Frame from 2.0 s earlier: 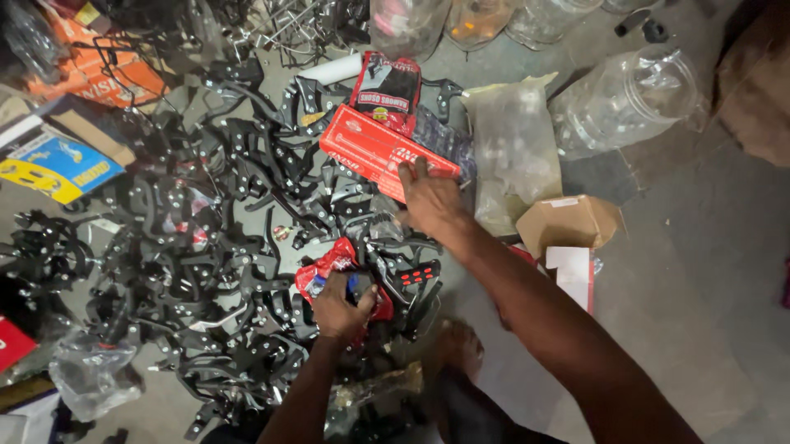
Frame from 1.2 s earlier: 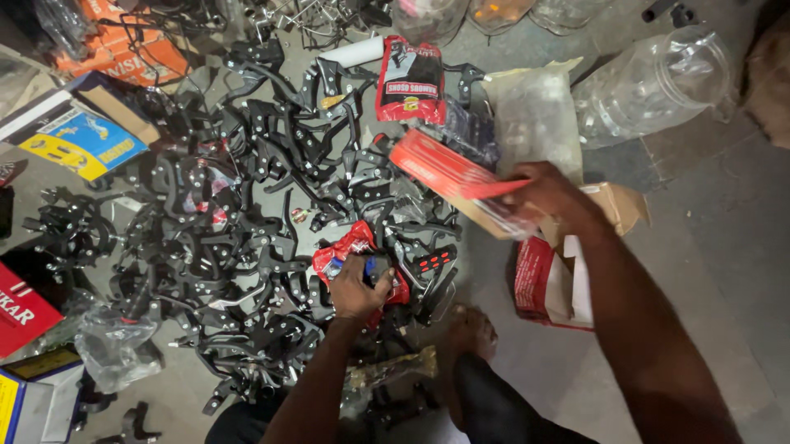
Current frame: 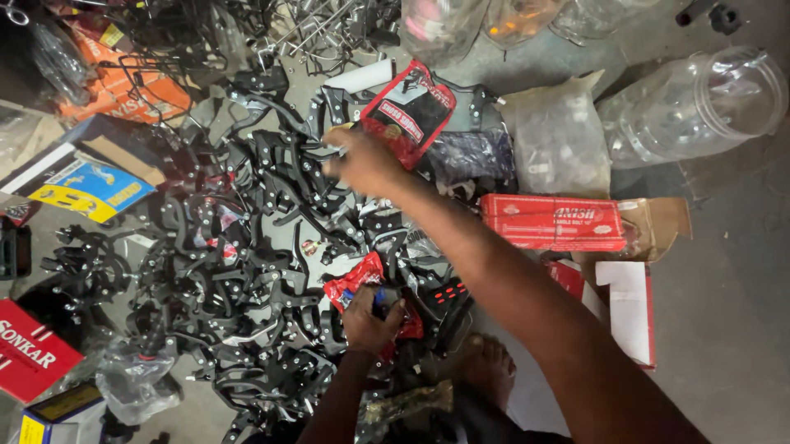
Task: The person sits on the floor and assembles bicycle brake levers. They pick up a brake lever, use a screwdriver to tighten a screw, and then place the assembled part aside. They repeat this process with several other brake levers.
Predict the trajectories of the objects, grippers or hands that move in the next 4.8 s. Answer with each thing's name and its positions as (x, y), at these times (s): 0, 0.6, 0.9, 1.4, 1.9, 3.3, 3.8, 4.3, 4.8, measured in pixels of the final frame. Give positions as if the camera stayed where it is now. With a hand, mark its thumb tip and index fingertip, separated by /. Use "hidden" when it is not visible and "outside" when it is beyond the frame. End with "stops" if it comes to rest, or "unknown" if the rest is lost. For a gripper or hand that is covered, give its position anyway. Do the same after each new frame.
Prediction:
red clutch lever packet: (407, 113) (438, 76) (447, 104) (463, 63) (496, 98) stops
blue-handled brake lever: (381, 300) (382, 298) (381, 297) (382, 297) (382, 298) (372, 336) stops
left hand: (407, 293)/(385, 288) (407, 295)/(385, 291) (407, 293)/(384, 290) (406, 294)/(382, 290) (406, 294)/(383, 288) (405, 329)/(378, 324) stops
right hand: (322, 160)/(321, 117) (449, 95)/(443, 110) (481, 117)/(470, 133) (491, 129)/(488, 109) (464, 161)/(462, 153) (491, 237)/(491, 215) (516, 205)/(521, 191) (504, 167)/(512, 158) (420, 254)/(431, 227)

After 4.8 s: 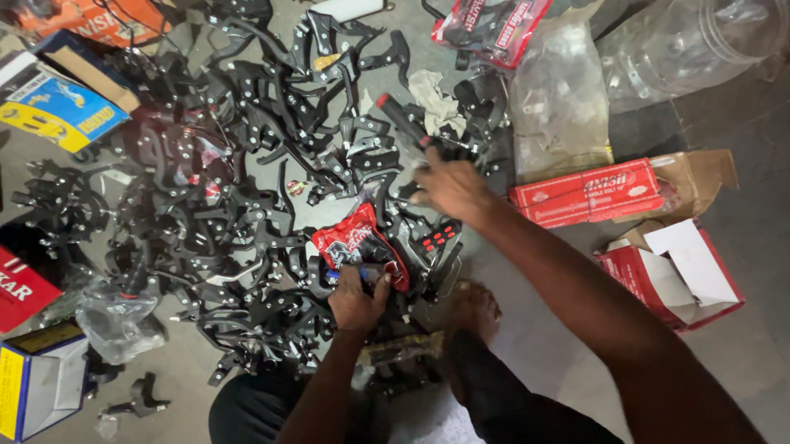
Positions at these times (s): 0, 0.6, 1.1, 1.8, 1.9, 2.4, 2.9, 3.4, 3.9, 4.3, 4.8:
brake lever in clear bag: (416, 166) (569, 80) (555, 89) stops
black handlebar grip with red ends: (404, 122) (448, 156) stops
blue-handled brake lever: (358, 275) (358, 274) (358, 275) (352, 275) (350, 275) (320, 306) (274, 394) (269, 385) (256, 395) (247, 419) (236, 429)
grey and black brake lever: hidden hidden (455, 216) (475, 207) (487, 208) outside (331, 365) (323, 394) (319, 383) (319, 375) (311, 389)
red three-way screwdriver tool: hidden hidden hidden hidden hidden outside (647, 409) (496, 436) outside (403, 443) outside
left hand: (394, 267)/(367, 269) (394, 270)/(365, 268) (394, 268)/(369, 267) (394, 267)/(364, 258) (394, 268)/(362, 256) (358, 289)/(318, 281) (299, 382)/(332, 373) (298, 377)/(328, 377) (251, 394)/(316, 386) (265, 414)/(321, 402) (281, 436)/(321, 413)
right hand: (408, 196)/(420, 169) (571, 90)/(578, 85) (513, 164)/(513, 155) (490, 222)/(490, 199) (500, 235)/(505, 212) (754, 268)/outside (324, 441)/(337, 404) (319, 395)/(338, 371) (326, 396)/(327, 377) (353, 376)/(348, 355) (342, 396)/(332, 361)

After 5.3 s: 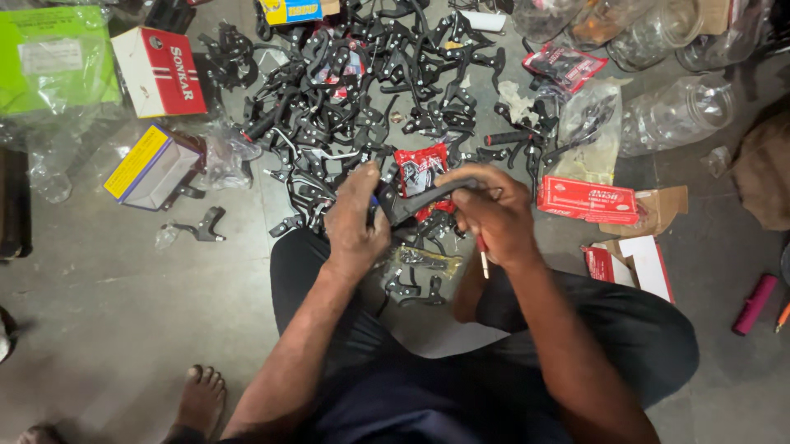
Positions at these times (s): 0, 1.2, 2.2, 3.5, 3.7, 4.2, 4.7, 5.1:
blue-handled brake lever: (373, 203) (373, 204) (361, 192) hidden hidden hidden hidden hidden
grey and black brake lever: (423, 197) (423, 196) (383, 174) (348, 179) (353, 179) (353, 184) (343, 175) (355, 179)
grey and black brake lever: hidden hidden (462, 216) (487, 192) (468, 147) (455, 198) (443, 203) (443, 196)
red three-way screwdriver tool: (481, 245) (484, 244) hidden hidden (485, 201) (475, 261) (450, 264) (455, 251)
left hand: (378, 205)/(379, 172) (396, 218)/(386, 196) (371, 197)/(381, 185) (348, 194)/(358, 193) (352, 193)/(367, 194) (366, 196)/(371, 200) (363, 179)/(366, 167) (373, 187)/(375, 174)
right hand: (458, 194)/(449, 179) (468, 198)/(461, 181) (468, 189)/(458, 183) (495, 170)/(491, 179) (470, 149)/(469, 157) (467, 199)/(454, 196) (440, 218)/(443, 207) (440, 209)/(445, 194)

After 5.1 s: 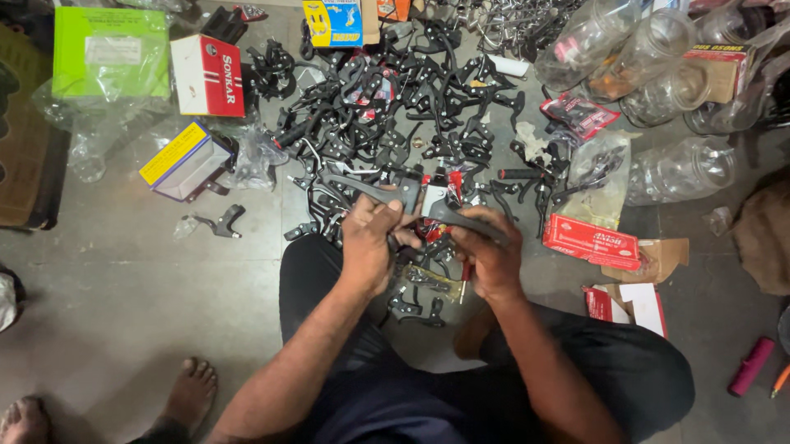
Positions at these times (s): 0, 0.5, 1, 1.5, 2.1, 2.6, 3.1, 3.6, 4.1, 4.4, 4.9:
grey and black brake lever: (380, 192) (386, 192) (389, 193) (385, 190) (400, 192) (403, 214) (392, 237) (404, 256) (409, 267) (405, 264) (425, 261)
grey and black brake lever: (459, 218) (462, 220) (464, 221) (423, 264) (390, 272) (392, 296) (388, 310) (381, 317) (374, 316) (381, 312) (408, 295)
red three-way screwdriver tool: (465, 271) (465, 272) (463, 272) (468, 279) (473, 287) (469, 283) (484, 291) (450, 245) (448, 242) (461, 238) (450, 239)
left hand: (396, 202)/(399, 190) (405, 201)/(406, 190) (409, 201)/(410, 191) (396, 199)/(403, 191) (404, 208)/(418, 195) (421, 237)/(430, 243) (423, 262)/(425, 242) (426, 275)/(427, 248) (423, 280)/(427, 254) (429, 274)/(434, 246) (422, 274)/(441, 244)
right hand: (456, 230)/(462, 217) (455, 232)/(462, 219) (455, 229)/(460, 218) (406, 277)/(414, 241) (459, 244)/(454, 229) (456, 234)/(450, 226) (455, 254)/(454, 243) (453, 245)/(447, 254) (448, 251)/(445, 249) (467, 251)/(461, 235) (461, 246)/(455, 253)

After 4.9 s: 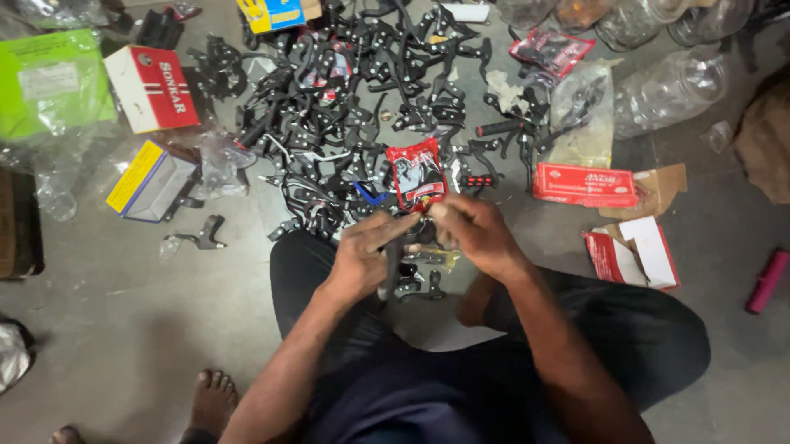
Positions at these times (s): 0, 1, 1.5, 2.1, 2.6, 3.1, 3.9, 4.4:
grey and black brake lever: (401, 236) (398, 231) (401, 232) (398, 233) (397, 226) (394, 226) (384, 211) (394, 185)
grey and black brake lever: (389, 274) hidden hidden hidden hidden hidden (375, 284) (389, 283)
left hand: (401, 250)/(413, 215) (416, 241)/(410, 209) (404, 242)/(409, 211) (412, 244)/(410, 216) (411, 241)/(407, 212) (412, 242)/(410, 213) (401, 224)/(402, 216) (415, 202)/(422, 200)
right hand: (437, 213)/(433, 222) (435, 208)/(430, 205) (429, 211)/(424, 211) (428, 213)/(421, 211) (429, 216)/(422, 213) (427, 211)/(420, 211) (430, 206)/(420, 205) (439, 198)/(416, 198)

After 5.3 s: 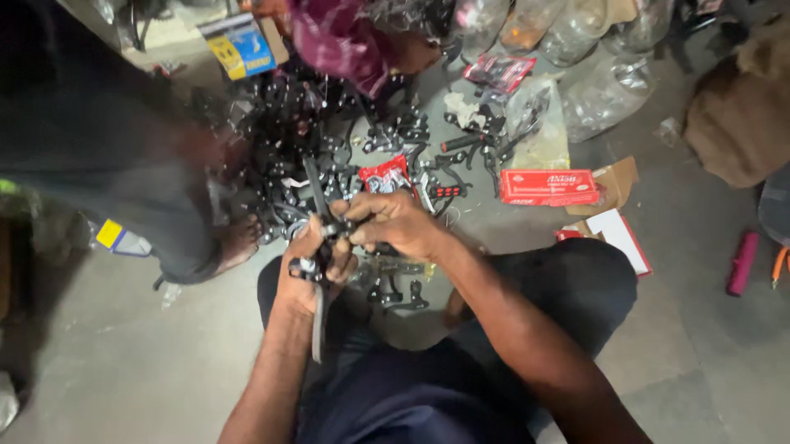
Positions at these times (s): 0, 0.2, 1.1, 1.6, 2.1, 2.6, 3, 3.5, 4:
grey and black brake lever: (321, 203) (336, 196) (326, 189) (323, 202) (323, 197) (284, 216) (335, 202) (372, 221) (359, 254)
grey and black brake lever: (317, 308) (331, 305) (334, 290) (339, 301) (349, 289) (342, 301) (377, 280) (414, 285) (416, 299)
left hand: (310, 219)/(341, 210) (326, 217)/(358, 208) (333, 207)/(350, 210) (332, 213)/(349, 215) (338, 203)/(349, 206) (313, 217)/(323, 213) (357, 204)/(364, 198) (392, 222)/(395, 221) (379, 254)/(382, 260)
right hand: (355, 235)/(345, 224) (372, 232)/(363, 220) (377, 215)/(369, 206) (375, 206)/(358, 192) (447, 176)/(438, 171) (381, 176)/(379, 185) (561, 190)/(545, 203) (493, 198)/(496, 208) (475, 195)/(476, 200)

